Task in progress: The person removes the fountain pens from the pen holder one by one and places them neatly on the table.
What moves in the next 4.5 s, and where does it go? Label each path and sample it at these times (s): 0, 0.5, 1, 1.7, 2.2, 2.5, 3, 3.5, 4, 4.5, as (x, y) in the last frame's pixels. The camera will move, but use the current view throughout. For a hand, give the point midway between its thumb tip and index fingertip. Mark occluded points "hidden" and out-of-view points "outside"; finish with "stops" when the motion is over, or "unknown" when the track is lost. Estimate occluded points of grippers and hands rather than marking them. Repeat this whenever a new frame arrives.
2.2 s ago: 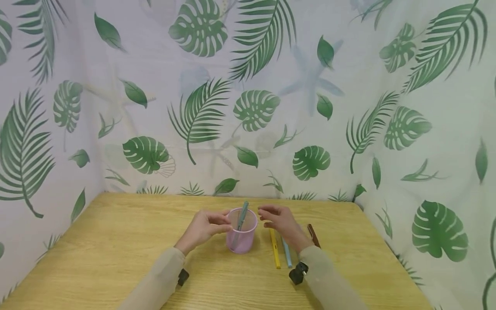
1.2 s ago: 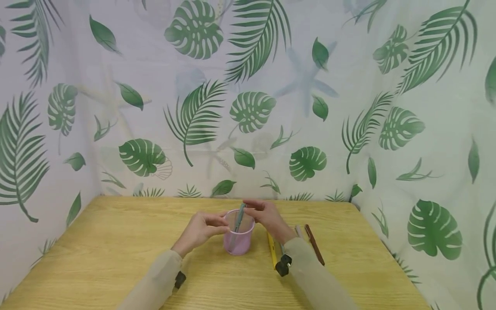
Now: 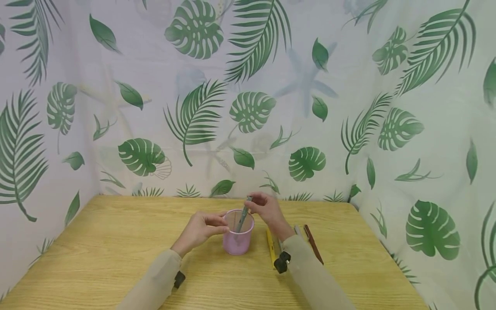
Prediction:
gray-green fountain pen: (243, 218) (242, 216) (246, 215) (252, 211) (254, 209) (258, 206) (266, 206) (274, 208) (282, 213) (290, 216)
right hand: (254, 196) (253, 196) (257, 193) (262, 188) (265, 187) (271, 184) (280, 183) (286, 185) (290, 189) (294, 191)

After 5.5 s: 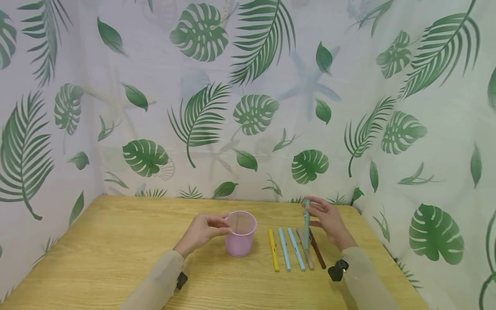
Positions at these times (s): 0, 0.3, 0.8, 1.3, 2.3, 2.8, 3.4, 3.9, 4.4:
gray-green fountain pen: (307, 224) (312, 225) (316, 229) (321, 232) (325, 241) (326, 242) (325, 245) stops
right hand: (310, 198) (312, 198) (315, 202) (320, 206) (321, 216) (321, 218) (320, 221) stops

